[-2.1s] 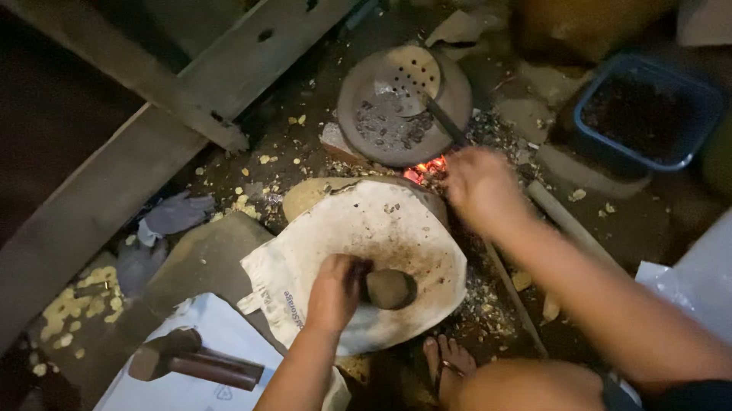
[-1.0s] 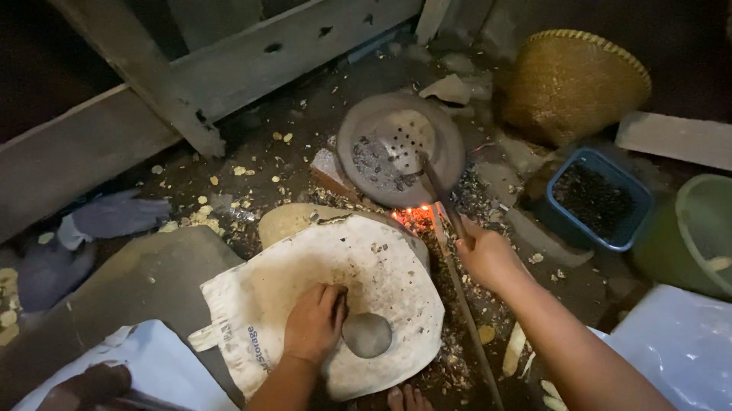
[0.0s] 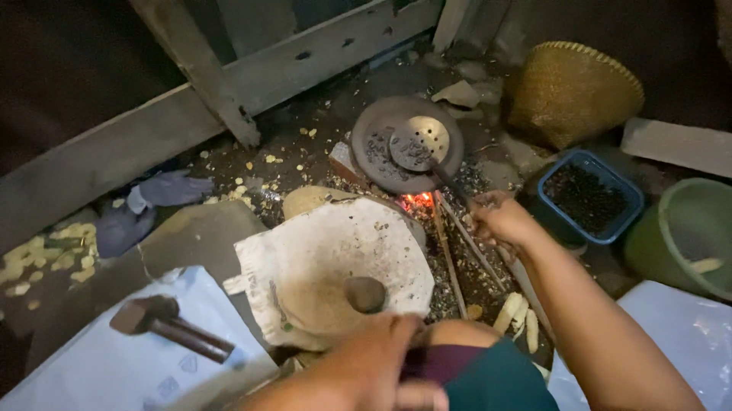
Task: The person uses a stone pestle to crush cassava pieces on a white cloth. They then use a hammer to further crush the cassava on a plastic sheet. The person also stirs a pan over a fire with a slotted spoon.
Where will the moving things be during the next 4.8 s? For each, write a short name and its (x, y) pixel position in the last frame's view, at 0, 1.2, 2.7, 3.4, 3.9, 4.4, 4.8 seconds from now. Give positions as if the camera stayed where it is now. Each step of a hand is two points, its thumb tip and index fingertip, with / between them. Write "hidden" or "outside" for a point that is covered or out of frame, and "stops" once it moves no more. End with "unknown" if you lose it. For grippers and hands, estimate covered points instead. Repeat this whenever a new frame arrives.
metal slotted spoon with long handle: (441, 175) (425, 170) (415, 197) (420, 164) stops
round grey stone pestle: (365, 295) (365, 295) (365, 295) (365, 295) (380, 247) (373, 242) (349, 248)
left hand: (447, 404)/(421, 324) (436, 317)/(424, 308) (358, 256)/(323, 218) (343, 257)/(343, 250) (339, 257)/(338, 247) (339, 255)/(338, 248) (335, 255)/(333, 242)
right hand: (467, 205)/(473, 206) (479, 198)/(469, 193) (480, 256)/(473, 231) (366, 268)/(369, 261) (369, 256)/(371, 231) (364, 247)/(370, 230) (345, 258)/(340, 239)

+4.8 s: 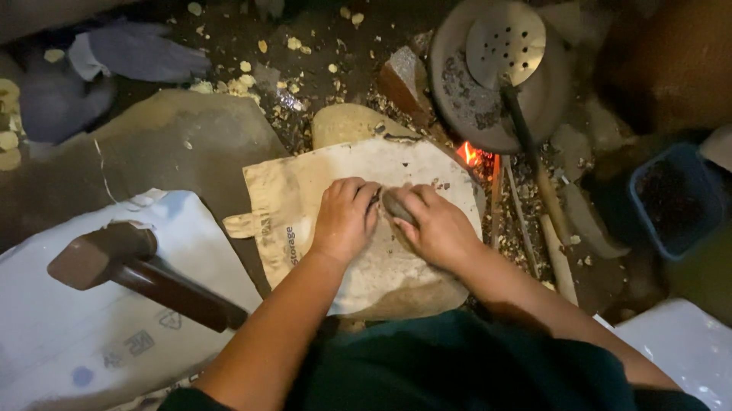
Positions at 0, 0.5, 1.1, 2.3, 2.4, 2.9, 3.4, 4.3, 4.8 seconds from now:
round grey stone pestle: (398, 204) (408, 195) (403, 179) (409, 178) (389, 196) (398, 179) (385, 197) (389, 181) (379, 183)
left hand: (376, 208)/(377, 190) (379, 198)/(376, 189) (371, 201)/(368, 187) (384, 209)/(379, 192) (372, 211)/(368, 186) (368, 195)/(366, 183) (364, 206)/(363, 187) (360, 203)/(360, 185) (366, 210)/(352, 184)
right hand: (397, 221)/(395, 192) (404, 210)/(411, 182) (398, 190)/(406, 164) (405, 199)/(410, 162) (393, 215)/(387, 183) (397, 195)/(401, 168) (390, 215)/(384, 183) (389, 197)/(391, 167) (377, 202)/(382, 172)

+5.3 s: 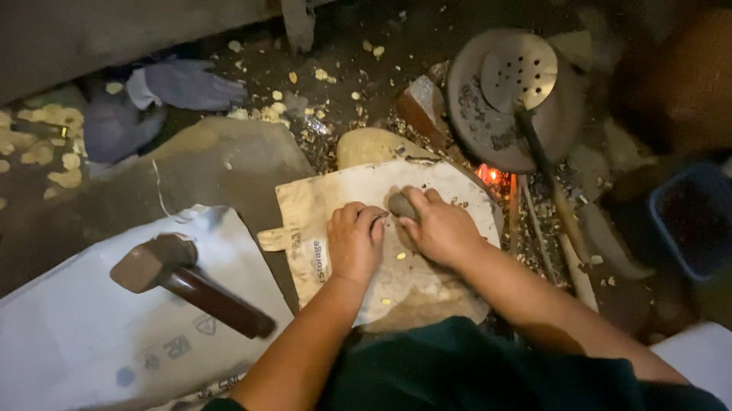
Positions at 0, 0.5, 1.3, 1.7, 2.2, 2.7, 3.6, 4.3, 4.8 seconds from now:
metal slotted spoon with long handle: (530, 134) (530, 134) (530, 134) (530, 134) (530, 134) (530, 134) (534, 157) (533, 137) (533, 137)
round grey stone pestle: (401, 205) (408, 196) (414, 202) (394, 211) (411, 204) (442, 209) stops
left hand: (383, 223)/(380, 217) (379, 249)/(378, 240) (390, 207)/(385, 174) (395, 238)/(374, 200) (403, 244)/(383, 203) stops
right hand: (405, 224)/(405, 195) (410, 211)/(409, 180) (416, 219)/(418, 191) (402, 229)/(395, 200) (413, 222)/(415, 193) (557, 193)/(597, 171) (588, 200)/(576, 188) (561, 201)/(545, 197) (530, 236)/(534, 220)

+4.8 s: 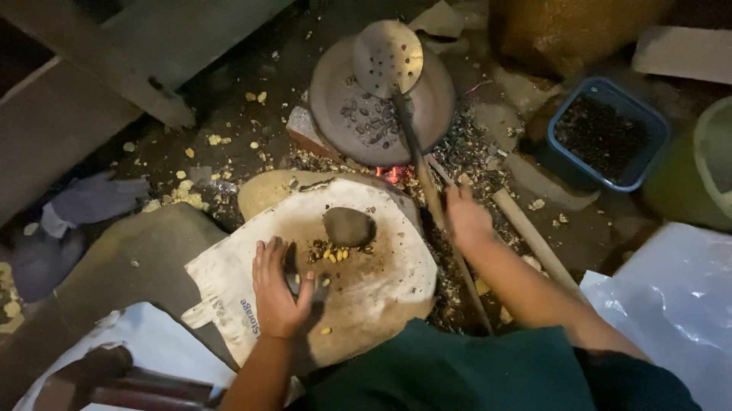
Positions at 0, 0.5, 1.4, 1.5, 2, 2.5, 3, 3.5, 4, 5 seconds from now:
round grey stone pestle: (348, 226) (348, 226) (348, 226) (348, 226) (362, 214) stops
square-headed hammer: (120, 386) (120, 386) (120, 386) (120, 386) (120, 386) (120, 386) (120, 386) (120, 386) (120, 386) (89, 345)
long flat firewood stick: (469, 280) (440, 184) (447, 214) (451, 241) (451, 241) (451, 241) (451, 241) (451, 241) (451, 241) hidden
small yellow cassava pieces: (335, 255) (335, 255) (335, 255) (335, 255) (335, 255) (335, 255) (341, 255) (340, 254) (313, 285) (84, 369)
left hand: (308, 275)/(286, 244) (311, 274)/(288, 246) (295, 267)/(282, 243) (288, 268)/(280, 248) (303, 276)/(299, 265) (324, 286)/(325, 268) (330, 299)/(329, 298) (323, 284)/(330, 285) (312, 264)/(323, 265) (106, 360)/(97, 358)
right hand: (452, 213)/(450, 197) (419, 202)/(420, 207) (438, 227)/(446, 200) (410, 235)/(408, 231) (353, 242)/(345, 229) (339, 252)/(337, 243) (358, 261)/(358, 258) (347, 266)/(345, 257) (305, 263)/(303, 247) (91, 379)/(116, 352)

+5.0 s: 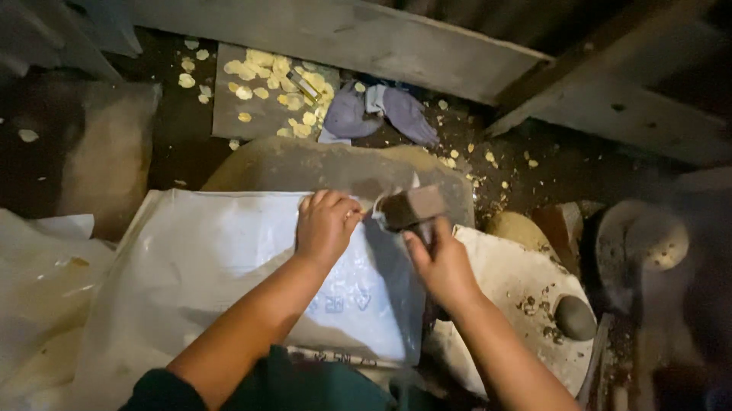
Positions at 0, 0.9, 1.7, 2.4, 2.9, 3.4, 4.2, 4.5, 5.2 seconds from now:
square-headed hammer: (417, 215) (374, 198) (379, 207) (371, 195) (347, 189) (362, 180) (393, 164) (375, 193) (326, 212)
small yellow cassava pieces: (358, 211) (309, 218) (300, 227) stops
left hand: (357, 215)/(357, 210) (328, 220)/(329, 216) (308, 223)/(305, 213) (319, 213)/(317, 203) (295, 223)/(294, 212) (310, 208)/(308, 205) (311, 241)/(308, 231) (307, 230)/(302, 212) (271, 227)/(274, 221)
right hand: (406, 237)/(425, 236) (361, 217)/(384, 214) (361, 233)/(384, 227) (362, 217)/(382, 215) (345, 211)/(366, 209) (351, 212)/(375, 210) (372, 201)/(393, 203) (344, 226)/(371, 232) (328, 236)/(351, 219)

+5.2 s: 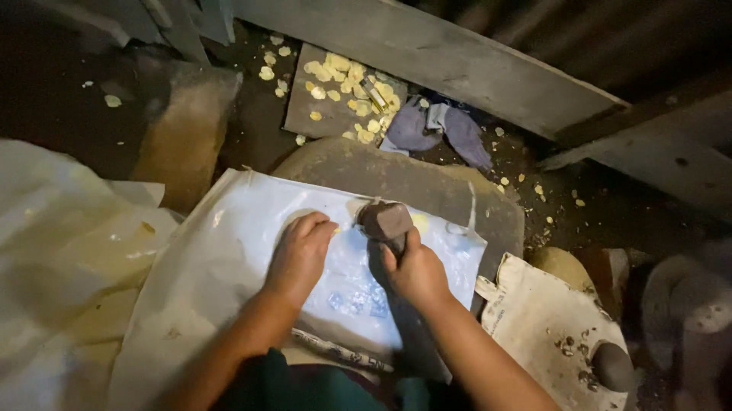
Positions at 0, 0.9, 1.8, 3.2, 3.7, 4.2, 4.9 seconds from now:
square-headed hammer: (389, 227) (388, 204) (407, 181) (422, 271) (428, 284) stops
white plastic sheet with printed symbols: (269, 274) (269, 274) (274, 288) (335, 242) (355, 228) stops
left hand: (333, 233)/(336, 227) (339, 229)/(345, 209) (332, 216)/(330, 190) (359, 224)/(328, 184) unknown
right hand: (385, 251)/(407, 238) (383, 228)/(401, 229) (391, 212)/(408, 212) (418, 290)/(435, 284) (621, 359)/(626, 359) (545, 344)/(545, 339) (583, 379)/(571, 365)

